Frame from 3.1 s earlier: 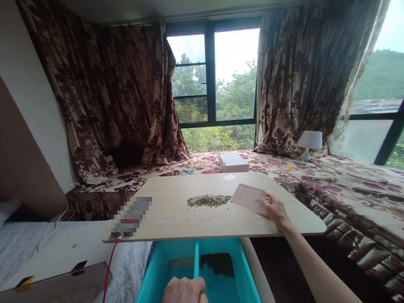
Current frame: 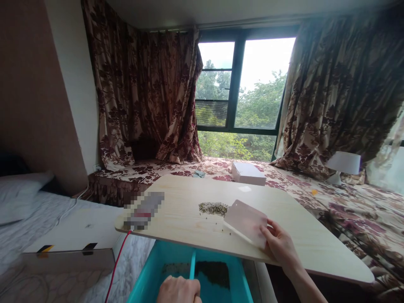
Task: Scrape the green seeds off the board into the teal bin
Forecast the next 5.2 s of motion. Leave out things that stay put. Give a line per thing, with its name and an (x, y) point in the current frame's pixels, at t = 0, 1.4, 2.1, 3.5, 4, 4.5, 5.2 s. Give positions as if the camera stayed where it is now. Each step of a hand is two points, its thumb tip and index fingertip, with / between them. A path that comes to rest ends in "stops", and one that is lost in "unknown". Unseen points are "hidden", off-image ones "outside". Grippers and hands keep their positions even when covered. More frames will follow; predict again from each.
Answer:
translucent plastic scraper: (246, 223) (213, 230) (217, 209) (270, 220) (265, 218) (264, 218) (264, 222)
teal two-compartment bin: (191, 286) (167, 291) (165, 290) hidden hidden hidden (213, 297)
left hand: (190, 293)/(195, 301) (169, 283)/(171, 300) (167, 282)/(169, 299) unknown
right hand: (259, 222)/(258, 218) (226, 224)/(224, 220) (227, 210)/(227, 205) (283, 223)/(282, 216) (279, 220)/(277, 215) (279, 221)/(276, 214) (279, 224)/(276, 216)

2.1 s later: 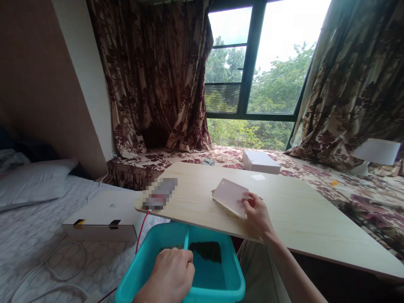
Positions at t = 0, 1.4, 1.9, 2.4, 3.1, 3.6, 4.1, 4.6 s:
translucent plastic scraper: (232, 197) (289, 210) (283, 208) (282, 208) (281, 211) stops
teal two-compartment bin: (184, 266) hidden hidden hidden (230, 277) stops
right hand: (242, 198)/(242, 193) (304, 214)/(303, 207) (300, 211)/(296, 205) (299, 212)/(296, 205) (299, 214)/(296, 207) stops

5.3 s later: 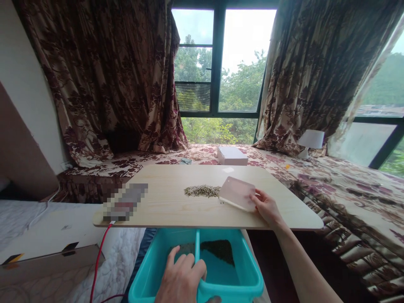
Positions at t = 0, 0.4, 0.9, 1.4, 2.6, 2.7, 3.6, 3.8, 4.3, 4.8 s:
translucent plastic scraper: (238, 194) (237, 195) (239, 206) (247, 194) (240, 194) (239, 194) (237, 193) (235, 194) stops
right hand: (249, 193)/(248, 189) (248, 195)/(247, 191) (251, 203)/(249, 198) (258, 195)/(258, 190) (251, 194)/(250, 189) (251, 193)/(249, 189) (248, 192)/(247, 188) stops

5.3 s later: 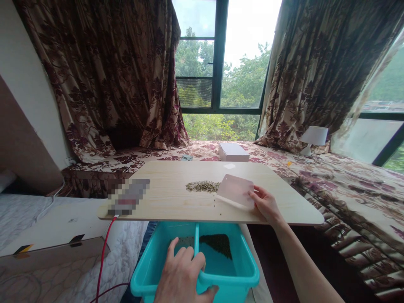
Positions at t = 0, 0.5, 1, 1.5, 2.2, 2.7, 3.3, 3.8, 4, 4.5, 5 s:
left hand: (207, 279)/(200, 272) (206, 278)/(197, 271) (206, 276)/(196, 271) (211, 284)/(199, 275) (211, 285)/(200, 275) (210, 284)/(199, 274) (208, 281)/(197, 271) (208, 283)/(197, 272) (210, 283)/(197, 273) (214, 277)/(197, 272) (199, 262)/(195, 271)

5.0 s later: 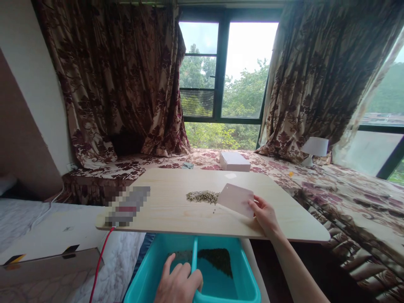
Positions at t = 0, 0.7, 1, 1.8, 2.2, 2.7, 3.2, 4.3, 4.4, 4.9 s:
translucent plastic scraper: (235, 200) (233, 200) (233, 203) (226, 217) (235, 202) (234, 200) (232, 202) (228, 200) (226, 200) (224, 215)
left hand: (198, 281)/(193, 290) (200, 301)/(192, 290) (201, 302)/(191, 290) (199, 300)/(190, 291) (200, 301)/(192, 291) (200, 300)/(192, 292) outside/(193, 294) (199, 302)/(190, 290) (203, 301)/(190, 290) (207, 292)/(187, 291)
right hand: (247, 198)/(246, 194) (245, 199)/(244, 194) (245, 200)/(243, 196) (238, 209)/(235, 206) (248, 201)/(246, 196) (245, 198)/(244, 194) (244, 198)/(242, 195) (240, 198)/(238, 194) (237, 198)/(236, 194) (236, 210)/(233, 207)

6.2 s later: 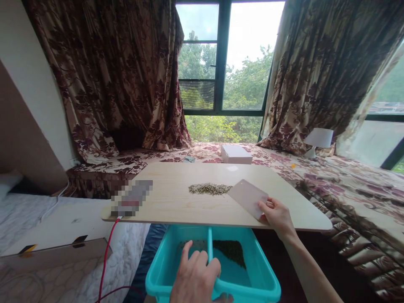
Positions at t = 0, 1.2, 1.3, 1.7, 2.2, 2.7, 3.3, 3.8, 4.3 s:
translucent plastic scraper: (249, 199) (229, 203) (244, 192) (250, 191) (246, 192) (252, 198) (248, 201) (244, 199) (239, 197)
teal two-compartment bin: (211, 263) (210, 265) (206, 264) (193, 263) stops
left hand: (231, 292)/(213, 277) (229, 293)/(212, 274) (224, 291)/(208, 275) (204, 285)/(194, 274) (203, 285)/(195, 276) (205, 287)/(195, 278) (205, 284)/(196, 277) stops
right hand: (257, 201)/(259, 199) (243, 203)/(241, 199) (255, 194)/(254, 190) (261, 192)/(259, 189) (259, 193)/(256, 191) (266, 196)/(262, 193) (262, 199)/(259, 197) (257, 198)/(255, 196) (252, 195)/(249, 192)

